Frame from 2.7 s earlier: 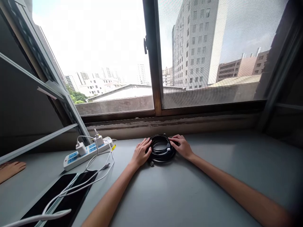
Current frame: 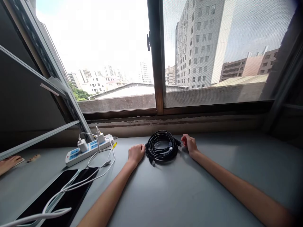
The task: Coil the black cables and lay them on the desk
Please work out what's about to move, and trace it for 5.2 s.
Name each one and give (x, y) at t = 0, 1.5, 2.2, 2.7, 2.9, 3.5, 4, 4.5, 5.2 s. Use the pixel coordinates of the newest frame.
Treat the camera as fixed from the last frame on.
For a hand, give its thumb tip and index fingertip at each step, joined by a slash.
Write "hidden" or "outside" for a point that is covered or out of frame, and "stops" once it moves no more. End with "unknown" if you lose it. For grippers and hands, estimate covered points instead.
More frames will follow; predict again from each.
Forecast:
bundle of coiled black cables: (162, 147) hidden (128, 149) (129, 149) (129, 149) (124, 150) (127, 148) stops
black HDMI cable: hidden hidden hidden hidden hidden hidden (97, 141) (128, 112) (159, 98)
right hand: (182, 131)/(182, 141) (173, 144)/(170, 143) (173, 144)/(172, 146) (173, 145)/(172, 147) (173, 145)/(172, 147) (172, 146)/(170, 149) (171, 146)/(169, 148) (157, 97)/(145, 106) (215, 80)/(204, 79)

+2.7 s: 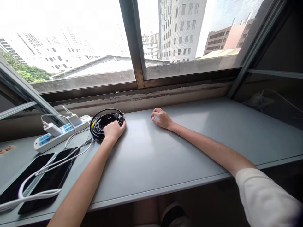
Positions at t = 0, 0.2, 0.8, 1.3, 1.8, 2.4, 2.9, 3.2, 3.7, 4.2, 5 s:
bundle of coiled black cables: (107, 125) (106, 126) (99, 127) (92, 119) stops
black HDMI cable: hidden hidden hidden (60, 121) (84, 75) (122, 52) (108, 64) (115, 61) (128, 68) (151, 80) (140, 85)
left hand: (125, 122)/(118, 127) (125, 122)/(118, 127) (120, 120)/(118, 123) (81, 101)/(84, 105) (80, 33)/(93, 55) (26, 13)/(59, 53) outside/(32, 68) (21, 8)/(53, 79) (144, 69)/(131, 101) (129, 75)/(117, 38) (121, 65)/(119, 86)
right hand: (153, 117)/(152, 119) (153, 118)/(152, 119) (153, 118)/(151, 121) (152, 118)/(149, 120) (122, 54)/(112, 71) (187, 25)/(177, 25) (192, 30)/(181, 19) (127, 49)/(127, 57) (122, 43)/(128, 58) (143, 67)/(140, 67) (132, 47)/(140, 65)

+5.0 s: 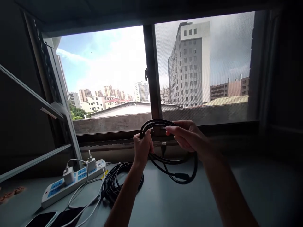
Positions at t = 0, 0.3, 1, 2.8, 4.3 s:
black HDMI cable: (169, 149) (173, 141) (168, 139) (167, 142) (168, 131)
left hand: (152, 128)/(148, 144) (164, 140)/(167, 154) (168, 140)/(174, 155) (177, 143)/(183, 164) (148, 124)/(154, 129)
right hand: (167, 128)/(171, 137) (171, 125)/(188, 137) (172, 122)/(191, 139) (165, 122)/(163, 125) (174, 116)/(178, 102)

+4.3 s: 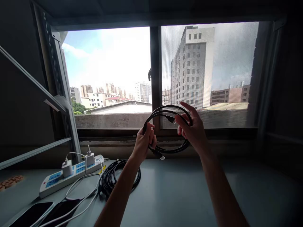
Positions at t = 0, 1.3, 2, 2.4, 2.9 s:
black HDMI cable: (168, 130) (159, 143) (156, 140) (158, 143) (155, 145)
left hand: (150, 122)/(155, 128) (154, 125)/(149, 128) (145, 119)/(139, 133) (153, 121)/(143, 137) (151, 125)/(145, 125)
right hand: (175, 116)/(180, 103) (161, 129)/(171, 136) (164, 128)/(160, 122) (158, 131)/(161, 130) (163, 135)/(159, 132)

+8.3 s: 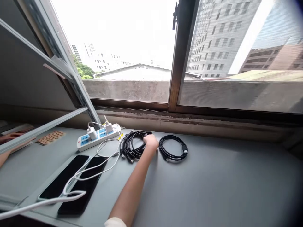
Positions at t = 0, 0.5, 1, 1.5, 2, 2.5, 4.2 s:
black HDMI cable: (139, 141) (136, 134) (136, 125) (163, 128) (162, 112) (170, 118) (178, 127)
left hand: (159, 142)/(155, 141) (141, 120)/(143, 126) (148, 103)/(146, 109) (163, 101)/(168, 109) (113, 94)/(124, 101) (98, 97)/(109, 112) (120, 94)/(128, 109)

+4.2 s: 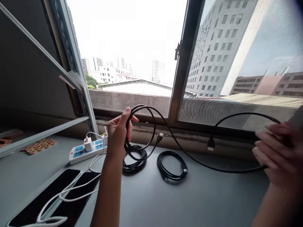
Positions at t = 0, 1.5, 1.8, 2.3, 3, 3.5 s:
black HDMI cable: (182, 144) (172, 123) (154, 138) (155, 136) (171, 135) (163, 145)
left hand: (130, 109)/(135, 123) (135, 113)/(138, 136) (138, 114)/(147, 126) (137, 116)/(138, 143) (131, 119)/(132, 130) (153, 126)/(147, 139)

